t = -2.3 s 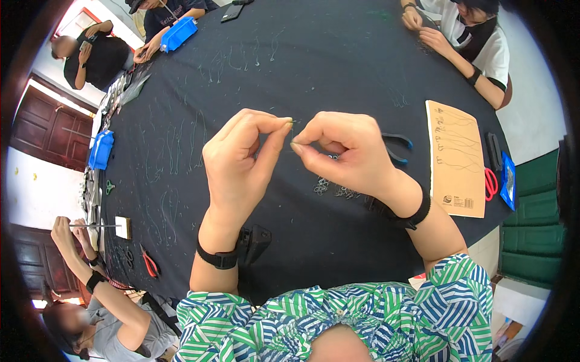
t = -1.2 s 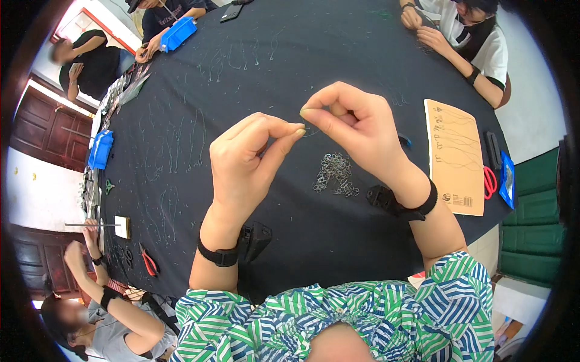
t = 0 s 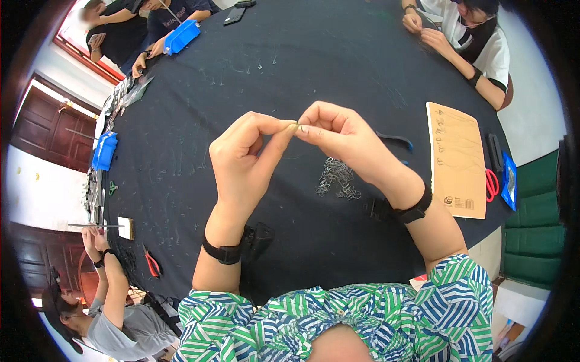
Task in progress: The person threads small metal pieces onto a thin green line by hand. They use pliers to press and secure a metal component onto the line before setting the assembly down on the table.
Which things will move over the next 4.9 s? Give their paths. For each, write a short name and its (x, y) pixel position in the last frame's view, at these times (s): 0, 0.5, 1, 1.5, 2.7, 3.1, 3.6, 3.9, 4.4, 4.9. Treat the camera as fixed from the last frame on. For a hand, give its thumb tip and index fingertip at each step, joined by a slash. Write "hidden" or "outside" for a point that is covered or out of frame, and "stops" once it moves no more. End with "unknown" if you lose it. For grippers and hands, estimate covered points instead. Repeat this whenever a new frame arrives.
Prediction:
thin green line with metal piece: (298, 125) (264, 130) (269, 135) (259, 108) (231, 106) (254, 112) (301, 132) (301, 133) (303, 132) (324, 103)
black and blue pliers: (392, 143) (392, 143) (392, 143) (392, 143) (381, 143) (373, 141) (346, 147) (345, 151) (346, 152) (410, 104)
left hand: (286, 131)/(284, 131) (242, 105)/(249, 102) (254, 107)/(258, 108) (253, 107)/(254, 107) (221, 106)/(226, 106) (246, 112)/(249, 115) (292, 136)/(288, 137) (290, 136)/(289, 135) (293, 137)/(291, 138) (276, 126)/(275, 127)
right hand: (299, 130)/(298, 133) (296, 172)/(298, 170) (290, 185)/(293, 180) (307, 156)/(301, 128) (387, 153)/(390, 138) (383, 149)/(386, 142) (355, 174)/(368, 160) (351, 176)/(364, 163) (350, 174)/(363, 164) (407, 119)/(419, 117)

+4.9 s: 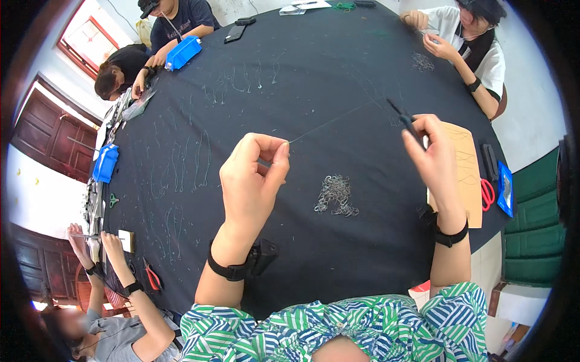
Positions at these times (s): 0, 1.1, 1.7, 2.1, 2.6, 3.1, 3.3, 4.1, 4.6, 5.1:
thin green line with metal piece: (326, 124) (266, 135) (306, 155) (311, 157) (312, 160) (342, 150) (352, 148) (354, 161) (361, 172) (356, 147)
black and blue pliers: (407, 122) (390, 158) (397, 164) stops
left hand: (282, 146)/(281, 147) (256, 139)/(255, 137) (297, 159)/(296, 149) (301, 159)/(302, 150) (300, 163)/(299, 159) (321, 169)/(317, 171) (328, 171)/(326, 172) (352, 192)/(351, 193) (354, 190)/(351, 194) (327, 176)/(321, 180)
right hand: (404, 137)/(415, 134) (392, 169)/(402, 165) (316, 167)/(306, 157) (322, 159)/(322, 161) (327, 166)/(329, 163) (368, 128)/(384, 138) (378, 123)/(389, 135) (369, 149)/(384, 153) (375, 157)/(389, 159) (386, 122)/(392, 118)

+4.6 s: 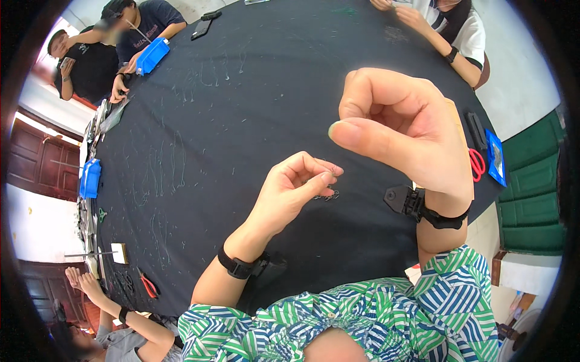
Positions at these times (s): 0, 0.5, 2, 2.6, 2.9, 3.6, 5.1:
thin green line with metal piece: (331, 154) (323, 127) (286, 145) (289, 149) (290, 149) (294, 155) (280, 153)
left hand: (330, 173)/(327, 177) (297, 162)/(291, 167) (280, 154)/(276, 148) (281, 155)/(275, 149) (278, 155)/(279, 147) (284, 162)/(281, 156) (269, 159)/(265, 158)
right hand: (335, 136)/(353, 136) (353, 97)/(360, 92) (302, 148)/(300, 143) (304, 153)/(301, 148) (304, 150)/(309, 148) (308, 156)/(311, 149) (308, 161)/(298, 135)

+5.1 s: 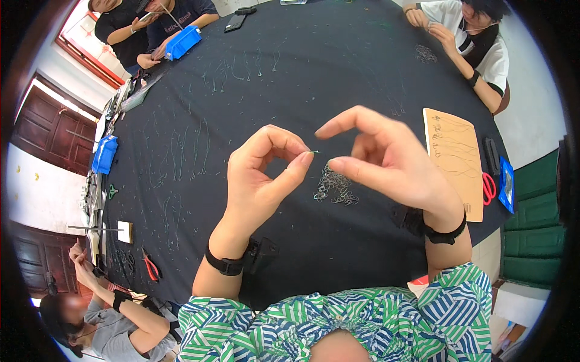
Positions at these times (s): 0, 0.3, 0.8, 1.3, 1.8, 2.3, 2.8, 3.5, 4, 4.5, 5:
thin green line with metal piece: (315, 152) (320, 154) (322, 156) (323, 154) (325, 151) (347, 141) (188, 231) (168, 228) (170, 227) (169, 222) (169, 222)
left hand: (303, 157)/(300, 155) (312, 157)/(306, 153) (314, 159)/(308, 154) (315, 159)/(308, 155) (319, 157)/(313, 151) (306, 163)/(300, 161) (159, 241)/(156, 244) (155, 238)/(155, 242) (155, 240)/(157, 241) (279, 277)/(285, 262) (332, 245)/(329, 250)
right hand: (341, 163)/(335, 137) (332, 161)/(329, 153) (332, 156)/(335, 159) (335, 155)/(334, 154) (337, 149)/(337, 150) (361, 146)/(370, 150) (357, 182)/(365, 177) (356, 185)/(358, 176) (347, 185)/(349, 175) (399, 115)/(398, 109) (408, 109)/(408, 107)

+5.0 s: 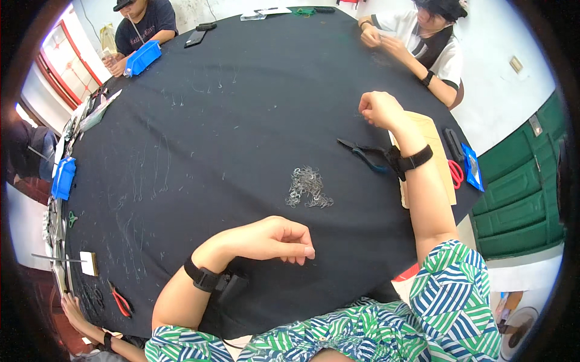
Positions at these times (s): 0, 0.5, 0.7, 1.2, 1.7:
thin green line with metal piece: (356, 95) (351, 104) (353, 107) (299, 225) (273, 189)
left hand: (312, 252)/(309, 259) (313, 252)/(312, 260) (313, 251)/(312, 257) (282, 234)/(285, 244) (230, 202)/(227, 204)
right hand: (367, 112)/(366, 111) (359, 112)/(359, 111) (363, 114)/(364, 114) (321, 220)/(320, 211) (306, 169)/(313, 164)

